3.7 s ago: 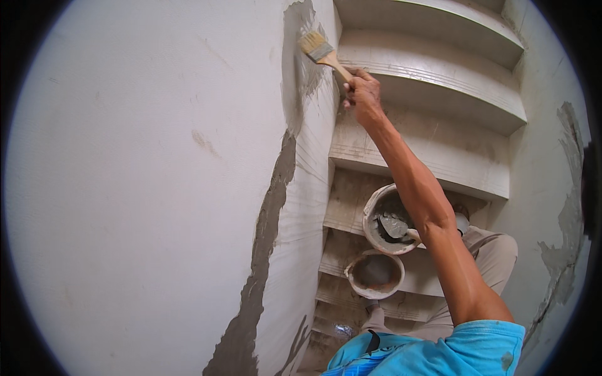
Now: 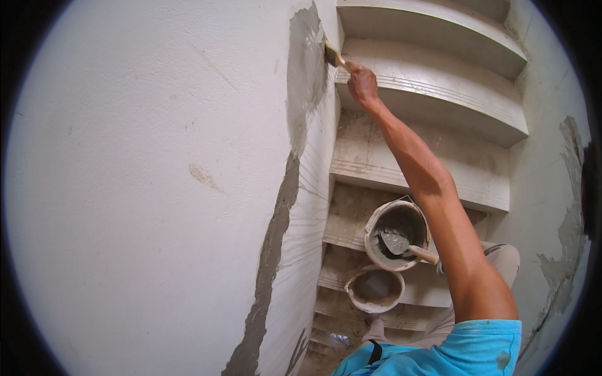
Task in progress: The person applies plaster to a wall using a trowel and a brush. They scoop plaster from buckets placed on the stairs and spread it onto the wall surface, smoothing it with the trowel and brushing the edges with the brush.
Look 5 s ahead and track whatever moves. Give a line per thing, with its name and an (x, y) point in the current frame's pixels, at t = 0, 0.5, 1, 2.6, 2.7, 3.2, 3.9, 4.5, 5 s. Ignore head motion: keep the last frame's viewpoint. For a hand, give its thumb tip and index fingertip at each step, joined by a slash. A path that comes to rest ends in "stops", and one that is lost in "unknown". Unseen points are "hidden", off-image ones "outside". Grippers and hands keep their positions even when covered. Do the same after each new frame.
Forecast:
wooden-handled paintbrush: (336, 58) (344, 48) (341, 66) (328, 52) (333, 102) (327, 108) (322, 135) (314, 110) (384, 275)
right hand: (356, 72)/(349, 63) (359, 62)/(358, 56) (355, 75)/(354, 71) (354, 77)/(342, 62) (360, 108)/(349, 94) (352, 123)/(343, 112) (360, 157)/(346, 141) (350, 138)/(337, 123) (393, 265)/(392, 264)

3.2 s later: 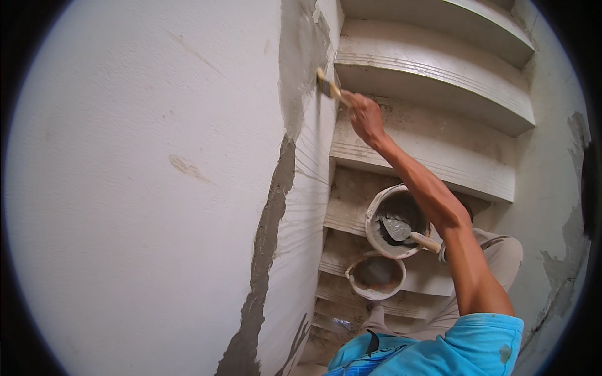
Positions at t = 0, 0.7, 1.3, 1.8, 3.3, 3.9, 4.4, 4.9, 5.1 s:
wooden-handled paintbrush: (329, 88) (323, 115) (315, 90) (387, 262) (376, 281) (355, 28) (332, 14) (349, 53) (343, 41)
right hand: (356, 104)/(346, 92) (364, 139)/(349, 122) (353, 119)/(340, 103) (396, 252)/(395, 250) (396, 286)/(389, 280) (380, 56)/(371, 43) (358, 30)/(348, 13) (369, 68)/(361, 56) (361, 58)/(354, 48)

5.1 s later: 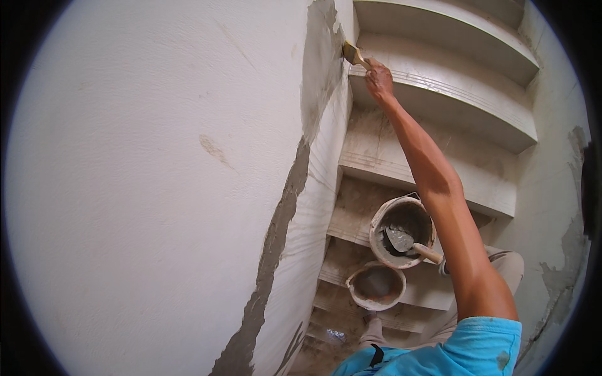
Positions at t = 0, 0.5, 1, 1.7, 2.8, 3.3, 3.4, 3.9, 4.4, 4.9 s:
wooden-handled paintbrush: (354, 55) (348, 71) (335, 33) (339, 122) (314, 177) (312, 177) (306, 172) (296, 204) (286, 236) (280, 265)
right hand: (370, 72)/(363, 62) (369, 83)/(361, 72) (362, 60)/(349, 42) (374, 140)/(361, 120) (357, 203)/(344, 188) (353, 205)/(341, 190) (346, 205)/(333, 190) (336, 234)/(320, 221) (330, 256)/(312, 245) (329, 276)/(311, 268)

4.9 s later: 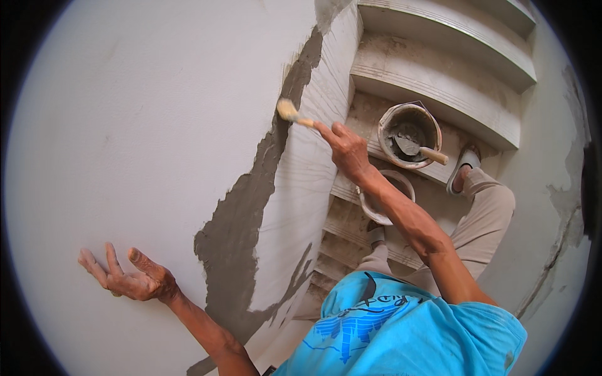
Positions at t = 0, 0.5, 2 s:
wooden-handled paintbrush: (295, 117) (296, 137) (293, 153)
left hand: (127, 248)/(107, 242) (317, 280)/(312, 270) (315, 291)/(313, 287)
right hand: (338, 134)/(322, 119) (339, 151)/(323, 139) (338, 171)/(320, 155)

